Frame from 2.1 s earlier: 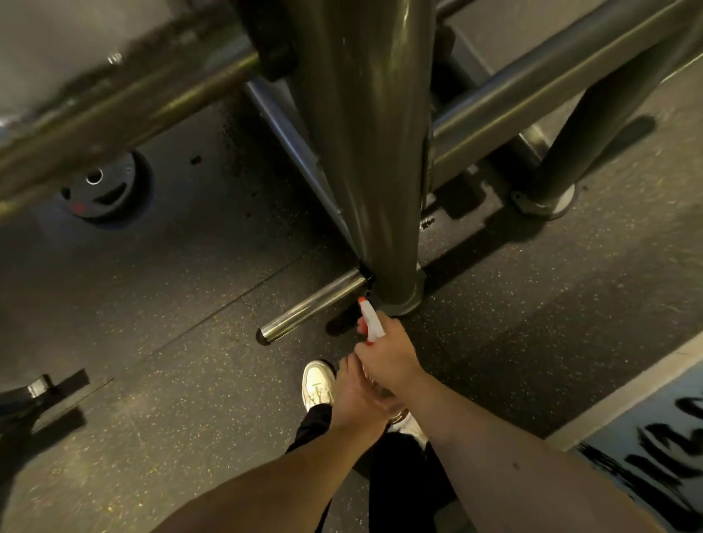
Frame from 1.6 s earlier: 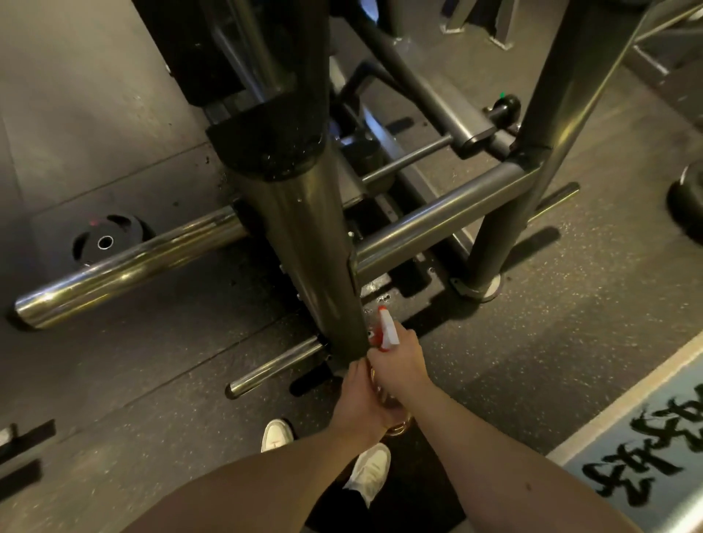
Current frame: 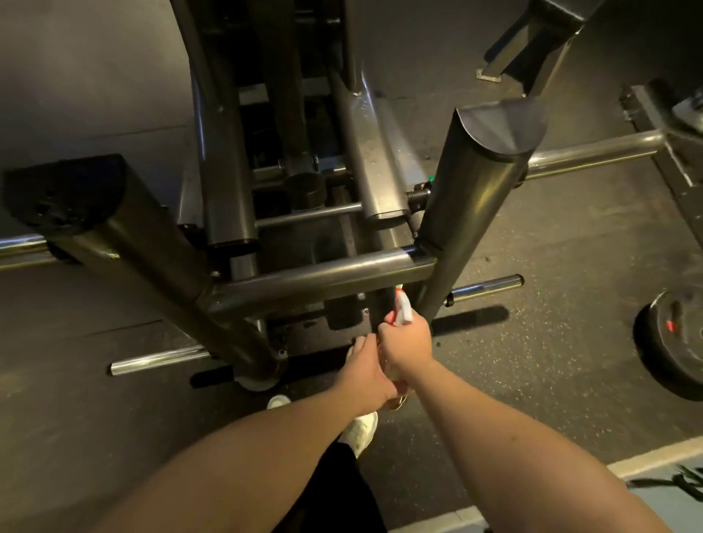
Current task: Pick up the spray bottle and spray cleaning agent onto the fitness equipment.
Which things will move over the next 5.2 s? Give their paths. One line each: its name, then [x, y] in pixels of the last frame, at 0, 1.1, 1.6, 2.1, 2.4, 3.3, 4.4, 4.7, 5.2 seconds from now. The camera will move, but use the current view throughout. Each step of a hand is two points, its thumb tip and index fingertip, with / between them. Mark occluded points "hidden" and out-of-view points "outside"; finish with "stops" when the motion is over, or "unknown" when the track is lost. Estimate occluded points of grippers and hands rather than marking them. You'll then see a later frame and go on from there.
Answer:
clear spray bottle with white and red trigger: [397, 352] [280, 275] [261, 231] [366, 265] [386, 255] [371, 182] [552, 259] [548, 268] [502, 332]
left hand: [404, 392]/[384, 339] [255, 260]/[268, 266] [242, 225]/[256, 225] [362, 290]/[356, 257] [383, 280]/[375, 243] [353, 205]/[347, 178] [594, 309]/[537, 245] [564, 317]/[528, 250] [523, 371]/[486, 322]
right hand: [385, 327]/[387, 311] [251, 258]/[254, 244] [233, 214]/[233, 200] [354, 242]/[363, 226] [373, 231]/[384, 215] [357, 154]/[362, 145] [535, 230]/[534, 199] [530, 233]/[534, 224] [481, 302]/[493, 281]

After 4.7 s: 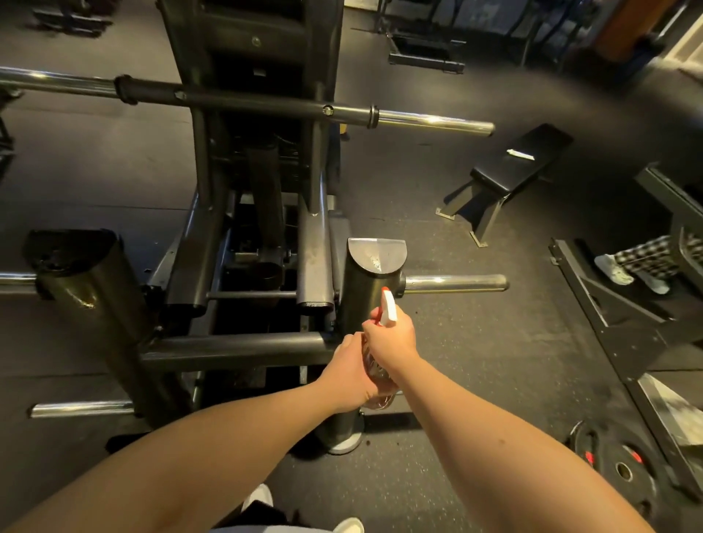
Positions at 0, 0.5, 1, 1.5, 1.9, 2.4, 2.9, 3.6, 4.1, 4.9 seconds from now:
clear spray bottle with white and red trigger: [380, 352] [359, 404] [354, 427] [347, 450] [340, 466] [385, 450] [416, 441] [450, 386] [445, 356] [517, 337]
left hand: [387, 391]/[374, 338] [367, 440]/[354, 396] [356, 463]/[349, 426] [349, 477]/[343, 451] [346, 490]/[340, 469] [391, 475]/[384, 446] [419, 466]/[414, 436] [454, 426]/[443, 388] [458, 388]/[435, 347] [542, 363]/[508, 335]
right hand: [369, 324]/[370, 318] [348, 377]/[355, 360] [348, 407]/[350, 398] [345, 433]/[350, 424] [337, 450]/[339, 442] [383, 434]/[384, 428] [415, 425]/[417, 418] [443, 364]/[451, 350] [429, 330]/[434, 314] [509, 317]/[509, 308]

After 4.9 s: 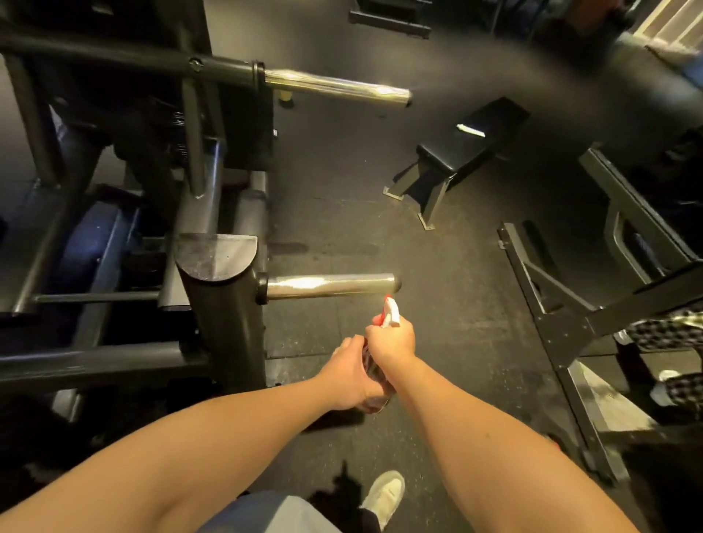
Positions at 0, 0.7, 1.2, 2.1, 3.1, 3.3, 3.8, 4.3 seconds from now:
clear spray bottle with white and red trigger: [379, 357] [475, 269] [453, 185] [439, 127] [353, 110] [336, 106] [312, 83] [318, 137]
left hand: [397, 392]/[376, 351] [496, 294]/[461, 264] [481, 197]/[444, 189] [460, 137]/[434, 125] [382, 115]/[344, 108] [366, 108]/[327, 102] [339, 87]/[311, 72] [341, 133]/[320, 137]
right hand: [374, 332]/[373, 321] [467, 250]/[462, 237] [440, 170]/[436, 154] [425, 119]/[422, 114] [334, 102]/[334, 95] [314, 98]/[313, 92] [286, 77]/[286, 72] [302, 140]/[291, 136]

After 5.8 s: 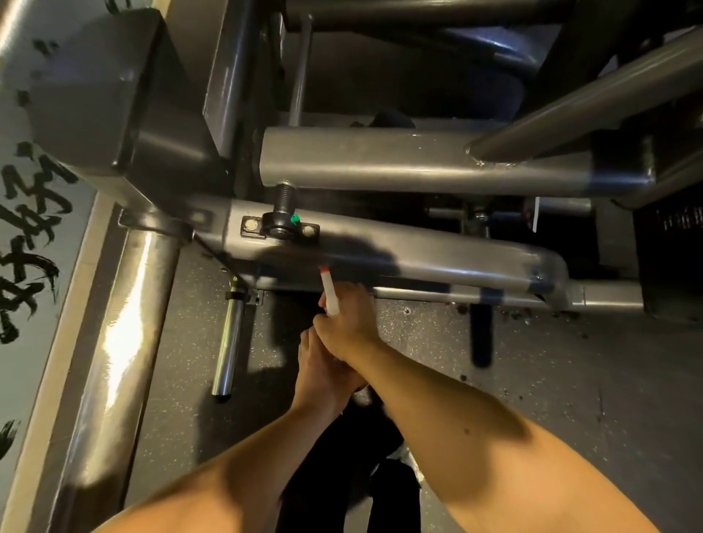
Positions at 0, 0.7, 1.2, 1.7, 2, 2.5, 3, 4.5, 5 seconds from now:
clear spray bottle with white and red trigger: [339, 335] [475, 374] [510, 377] [485, 380] [473, 366] [463, 350] [447, 357] [353, 352] [420, 361]
left hand: [371, 366]/[338, 321] [489, 396]/[465, 346] [517, 419]/[500, 369] [482, 415]/[482, 374] [469, 394]/[471, 360] [467, 376]/[464, 343] [452, 378]/[444, 351] [369, 365]/[348, 345] [431, 382]/[419, 354]
right hand: [320, 315]/[321, 302] [466, 346]/[471, 345] [509, 350]/[513, 349] [486, 360]/[492, 353] [475, 349]/[481, 342] [459, 335]/[468, 326] [439, 339]/[444, 335] [337, 341]/[340, 334] [413, 344]/[415, 340]

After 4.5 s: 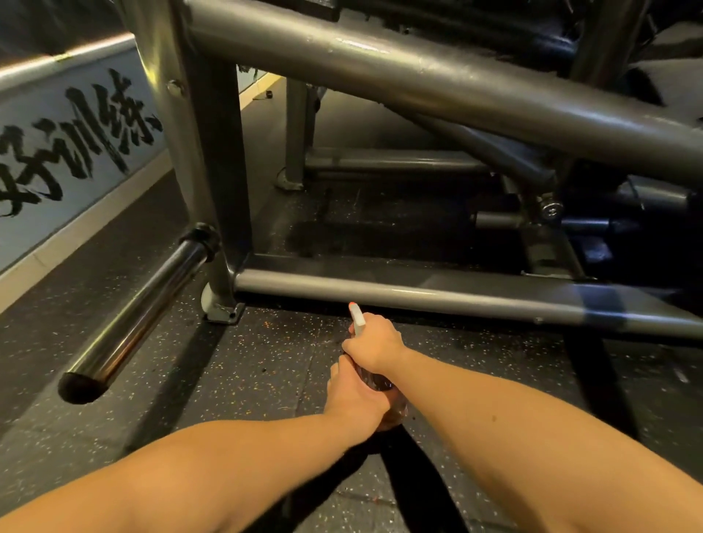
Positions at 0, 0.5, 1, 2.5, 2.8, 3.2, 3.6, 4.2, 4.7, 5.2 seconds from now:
clear spray bottle with white and red trigger: [375, 370] [511, 396] [634, 408] [537, 343] [547, 300] hidden hidden hidden hidden hidden
left hand: [406, 393]/[367, 360] [546, 439]/[504, 385] [667, 462]/[621, 404] [559, 397]/[525, 347] [632, 368]/[542, 302] unknown
right hand: [346, 343]/[353, 335] [490, 356]/[493, 353] [624, 361]/[623, 351] [515, 300]/[530, 293] [508, 251]/[520, 238] outside unknown

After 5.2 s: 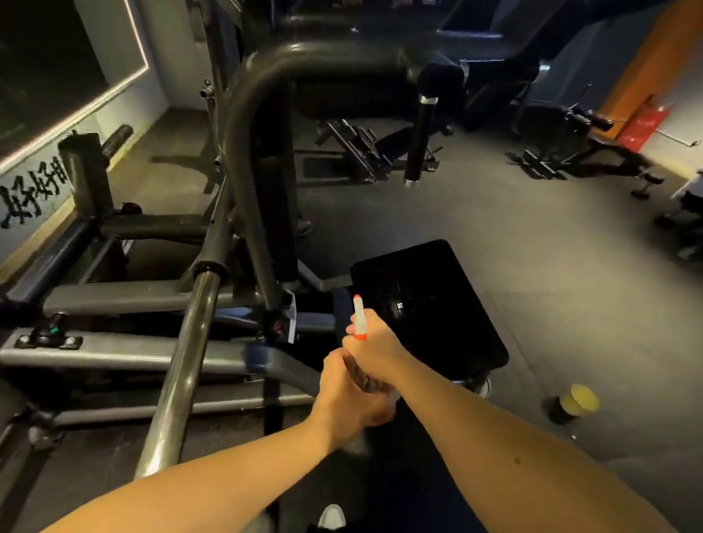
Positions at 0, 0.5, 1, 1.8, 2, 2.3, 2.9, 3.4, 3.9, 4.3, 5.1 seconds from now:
clear spray bottle with white and red trigger: [367, 365] [340, 275] [356, 236] [464, 191] [491, 193] [537, 170] [485, 207] [431, 261] [381, 300] [347, 357] [324, 412]
left hand: [404, 395]/[361, 353] [374, 290]/[333, 273] [398, 244]/[350, 229] [491, 226]/[447, 184] [521, 224]/[479, 179] [554, 203]/[528, 150] [508, 237]/[470, 201] [466, 274]/[419, 254] [407, 310]/[381, 293] [375, 365]/[337, 363] [343, 417]/[319, 410]
right hand: [347, 340]/[351, 326] [313, 261]/[313, 246] [332, 221]/[328, 211] [448, 166]/[454, 152] [475, 167]/[485, 150] [530, 141]/[543, 126] [468, 186]/[478, 167] [411, 249]/[411, 229] [356, 291]/[354, 278] [329, 352]/[319, 335] [314, 408]/[313, 404]

